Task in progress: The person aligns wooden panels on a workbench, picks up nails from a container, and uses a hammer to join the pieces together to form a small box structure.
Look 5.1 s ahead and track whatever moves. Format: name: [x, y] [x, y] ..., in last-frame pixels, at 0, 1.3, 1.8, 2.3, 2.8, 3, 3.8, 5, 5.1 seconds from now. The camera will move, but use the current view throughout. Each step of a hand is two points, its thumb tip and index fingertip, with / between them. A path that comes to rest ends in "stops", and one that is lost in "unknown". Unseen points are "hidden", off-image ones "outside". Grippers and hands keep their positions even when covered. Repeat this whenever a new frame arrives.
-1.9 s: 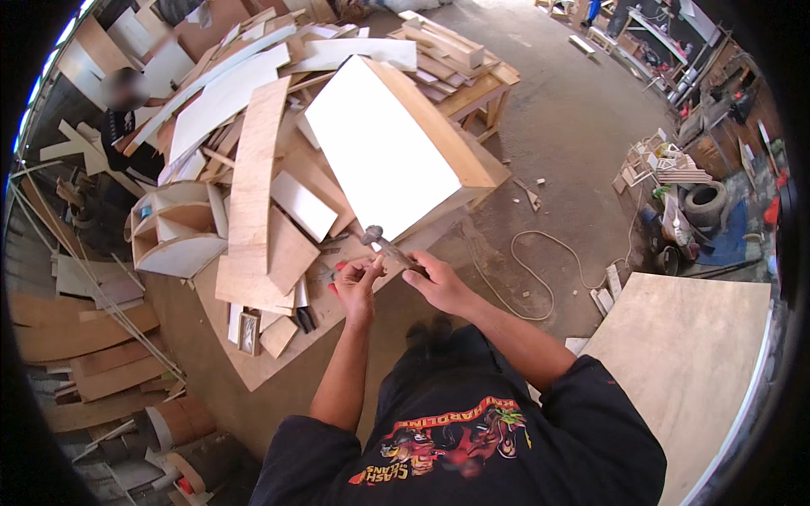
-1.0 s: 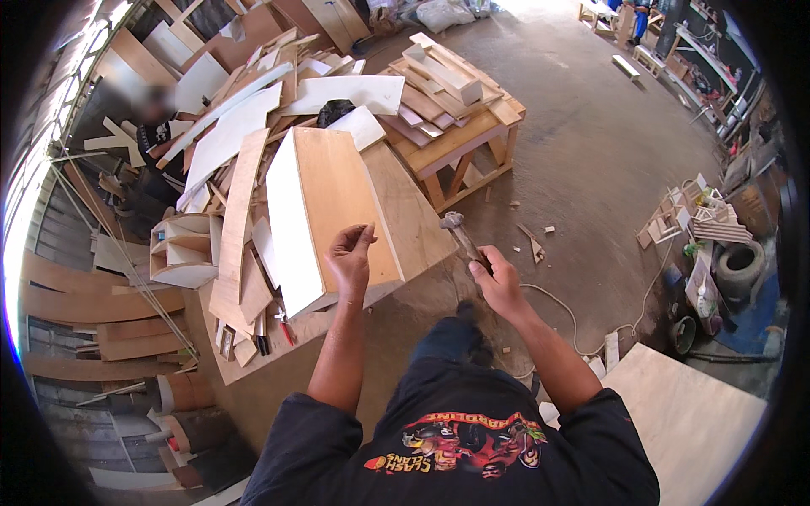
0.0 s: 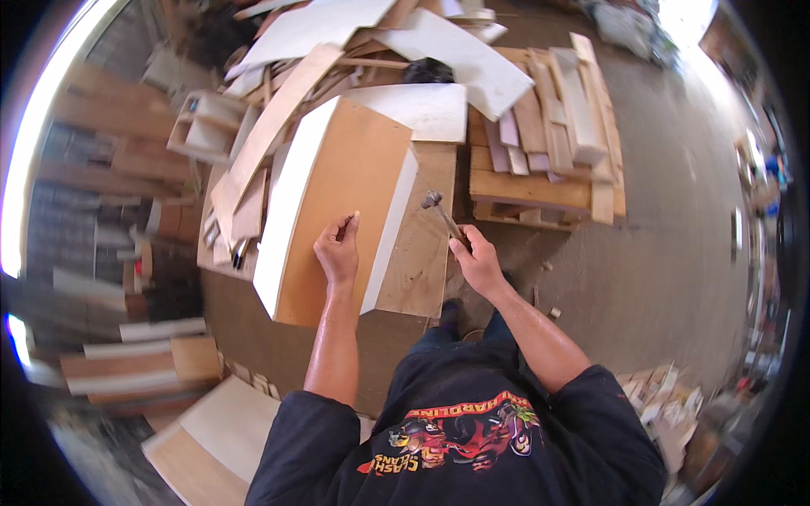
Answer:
ball-peen hammer with wooden handle: [448, 221] [424, 305] [430, 283] [432, 273] [423, 260] [421, 258] [420, 255] stops
small metal nail: [354, 215] [351, 340] [356, 324] [362, 309] [368, 293] [367, 283] hidden [344, 272] [345, 272]
left hand: [356, 217]/[353, 218] [351, 343]/[356, 341] [383, 316]/[380, 314] [377, 315]/[373, 311] [369, 295]/[368, 295] [368, 285]/[368, 285] [352, 293]/[350, 292] [346, 275]/[339, 268] [347, 276]/[340, 268]
right hand: [452, 243]/[455, 234] [430, 321]/[433, 321] [433, 298]/[434, 298] [436, 285]/[443, 279] [435, 274]/[440, 268] [433, 270]/[439, 264] [428, 266]/[437, 259] [426, 263]/[430, 256] [426, 263]/[430, 256]

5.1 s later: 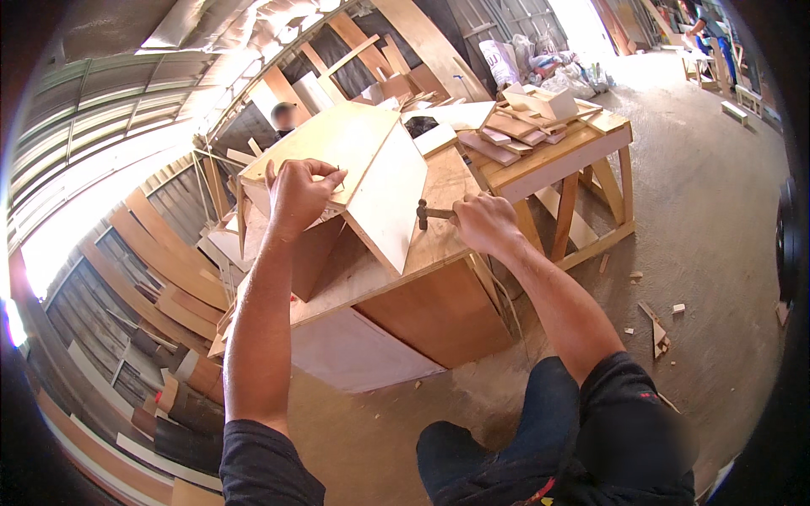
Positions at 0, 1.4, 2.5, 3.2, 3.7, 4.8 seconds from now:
ball-peen hammer with wooden handle: [442, 214] [440, 214] [439, 211] [440, 203] [385, 140] [379, 117]
right hand: [463, 221]/[466, 219] [460, 223]/[464, 221] [455, 216]/[466, 215] [455, 210]/[466, 208] [406, 150]/[406, 137] [394, 144]/[394, 133]

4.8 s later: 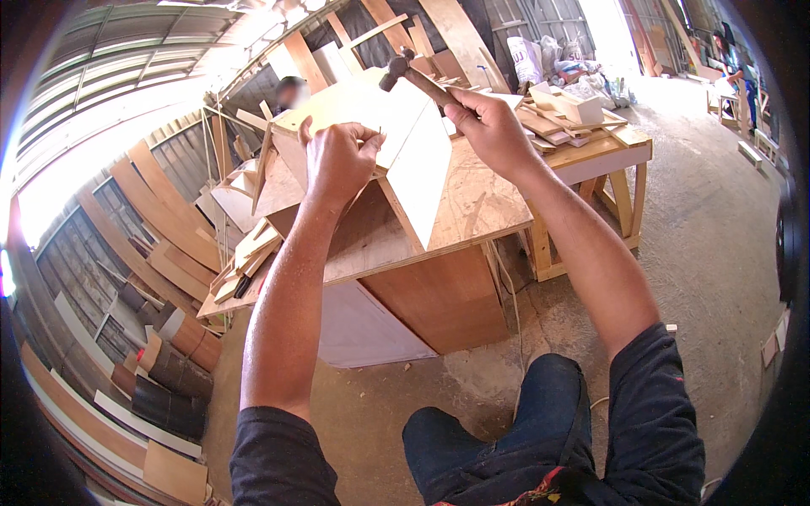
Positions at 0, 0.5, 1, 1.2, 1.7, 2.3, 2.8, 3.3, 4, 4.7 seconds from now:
ball-peen hammer with wooden handle: [428, 86] [425, 96] [427, 93] [426, 104] [450, 107] [434, 92] [431, 94] [436, 90] [442, 97] [442, 84]
left hand: [382, 136]/[376, 140] [383, 137]/[377, 140] [382, 137]/[376, 142] [382, 139]/[373, 136] [424, 183]/[389, 176] [414, 182]/[409, 182] stops
right hand: [441, 115]/[438, 105] [443, 119]/[441, 108] [442, 122]/[441, 109] [446, 121]/[444, 108] [468, 126]/[467, 113] [453, 117]/[454, 98] [454, 111]/[449, 95] [460, 101]/[454, 83] [462, 112]/[462, 99] [453, 114]/[453, 99]

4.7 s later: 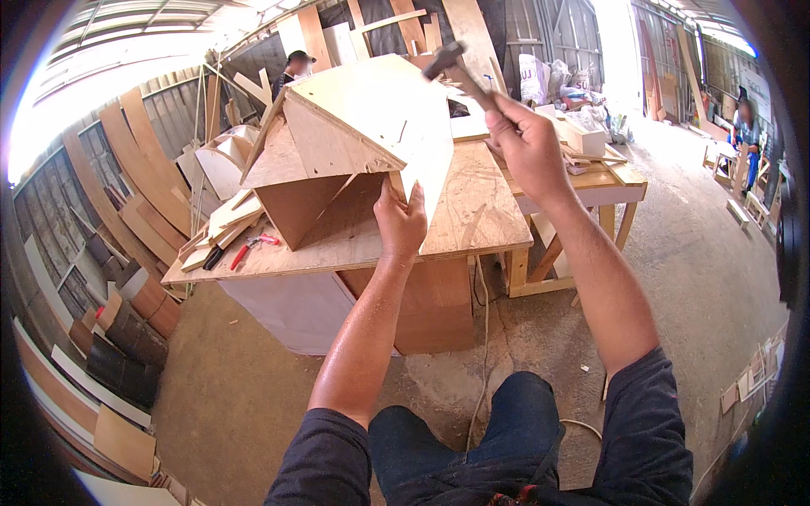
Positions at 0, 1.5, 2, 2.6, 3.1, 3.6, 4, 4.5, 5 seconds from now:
ball-peen hammer with wooden handle: [473, 87] [443, 119] [443, 117] [464, 147] [441, 155] [446, 161] [430, 161] [429, 159] [446, 103]
right hand: [480, 121]/[478, 105] [472, 124]/[470, 100] [471, 123]/[468, 103] [462, 178]/[466, 154] [427, 191]/[440, 161] [422, 194]/[437, 164] [421, 191]/[433, 162] [426, 190]/[438, 160] [467, 131]/[463, 106]

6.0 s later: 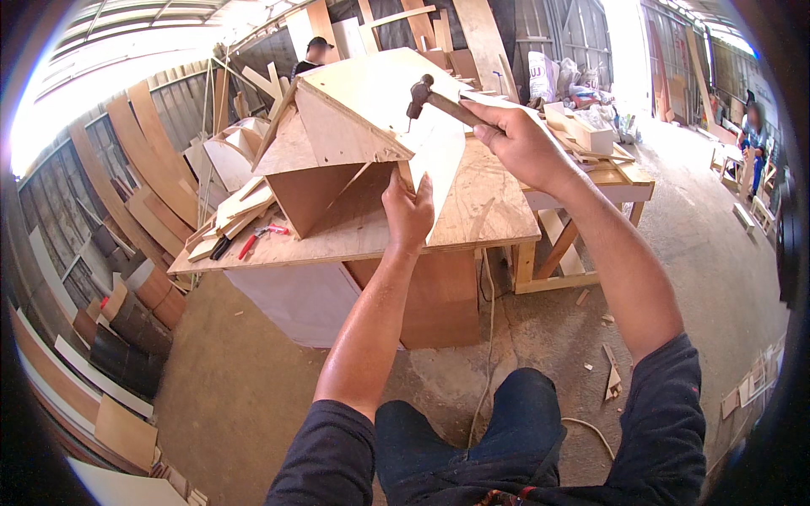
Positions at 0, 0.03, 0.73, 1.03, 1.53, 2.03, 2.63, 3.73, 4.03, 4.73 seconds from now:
ball-peen hammer with wooden handle: [452, 109] [453, 106] [474, 71] [468, 82] [504, 44] [452, 88] [476, 70] [485, 69] [462, 98] [476, 84]
right hand: [468, 120]/[457, 87] [473, 116]/[464, 87] [491, 109]/[486, 85] [487, 104]/[475, 82] [497, 91]/[483, 68] [476, 116]/[465, 90] [478, 121]/[464, 96] [479, 127]/[468, 100] stops

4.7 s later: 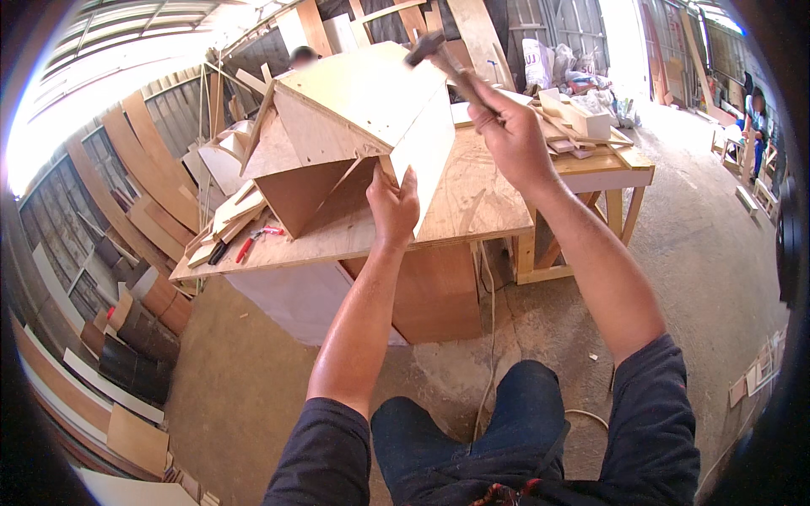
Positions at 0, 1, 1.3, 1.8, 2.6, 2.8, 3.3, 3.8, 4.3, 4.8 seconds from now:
ball-peen hammer with wooden handle: [454, 75] [469, 161] [467, 160] [465, 162] [464, 164] [466, 164] [470, 159] [485, 236] [212, 248] [218, 245]
house-shaped plywood box: [348, 134] [347, 137] [345, 141] [342, 140] [344, 140] [344, 140] [348, 139] [370, 143] stops
left hand: [408, 167]/[401, 159] [388, 133]/[391, 151] [394, 151]/[390, 157] [403, 181]/[397, 182] [408, 195]/[402, 193] [410, 197]/[403, 195] [409, 193]/[400, 197] [384, 234]/[373, 201] [208, 259]/[208, 243] [192, 257]/[192, 251]
right hand: [456, 123]/[452, 93] [489, 180]/[487, 174] [487, 178]/[486, 172] [486, 183]/[485, 176] [483, 185]/[480, 177] [485, 186]/[482, 177] [487, 180]/[489, 173] [482, 256]/[478, 228] [215, 257]/[217, 244] [212, 250]/[222, 251]

